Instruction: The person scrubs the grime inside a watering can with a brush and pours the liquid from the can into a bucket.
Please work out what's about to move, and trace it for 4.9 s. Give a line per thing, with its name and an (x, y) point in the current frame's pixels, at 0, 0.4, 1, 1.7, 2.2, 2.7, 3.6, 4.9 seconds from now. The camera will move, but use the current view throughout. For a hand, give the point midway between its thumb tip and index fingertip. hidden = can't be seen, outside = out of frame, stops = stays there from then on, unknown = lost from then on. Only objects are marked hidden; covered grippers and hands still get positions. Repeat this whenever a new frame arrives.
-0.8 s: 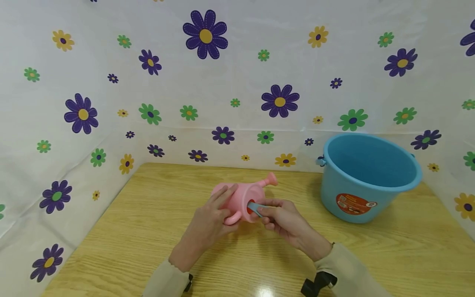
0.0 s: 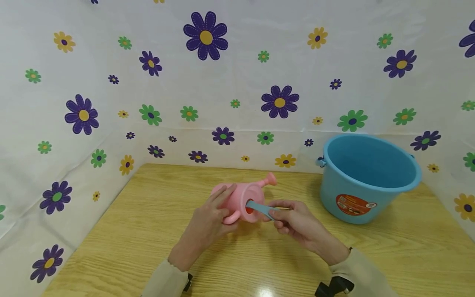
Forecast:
right hand: (257, 206) (263, 206) (258, 206) (248, 211) (253, 209) (256, 208) (250, 211) (257, 211)

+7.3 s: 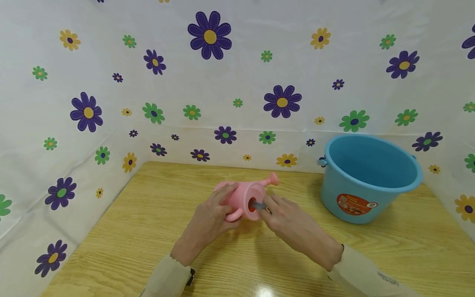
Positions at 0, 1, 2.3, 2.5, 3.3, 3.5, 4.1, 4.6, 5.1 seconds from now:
right hand: (258, 209) (252, 208) (248, 208) (248, 207) (259, 205) (258, 205) (250, 206) (252, 209) (255, 210)

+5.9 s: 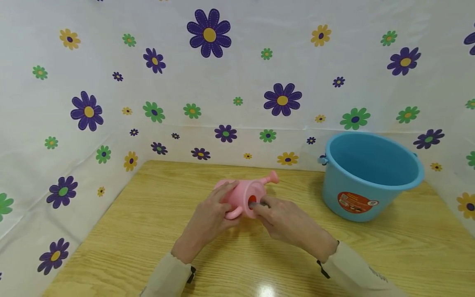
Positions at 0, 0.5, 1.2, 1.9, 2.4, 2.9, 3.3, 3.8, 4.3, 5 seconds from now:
right hand: (248, 211) (249, 211) (254, 209) (247, 203) (252, 206) (261, 204) (255, 205) (247, 205) (245, 204) (253, 203)

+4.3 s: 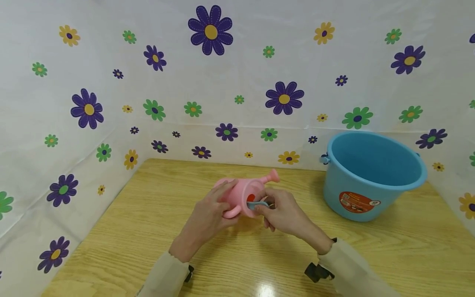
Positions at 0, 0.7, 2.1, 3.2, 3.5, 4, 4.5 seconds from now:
right hand: (246, 204) (254, 203) (254, 201) (244, 199) (246, 199) (254, 199) (258, 200)

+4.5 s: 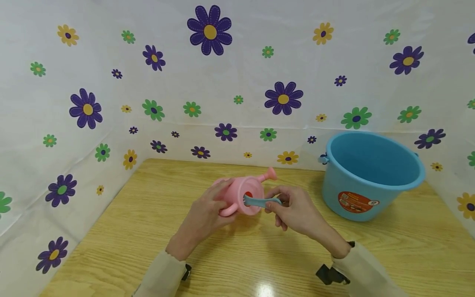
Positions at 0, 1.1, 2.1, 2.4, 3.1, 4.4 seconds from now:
blue scrub brush: (258, 202) (261, 201) (265, 202) (265, 202) (266, 201) (275, 202)
right hand: (257, 200) (261, 198) (266, 199) (266, 199) (269, 200) (279, 201)

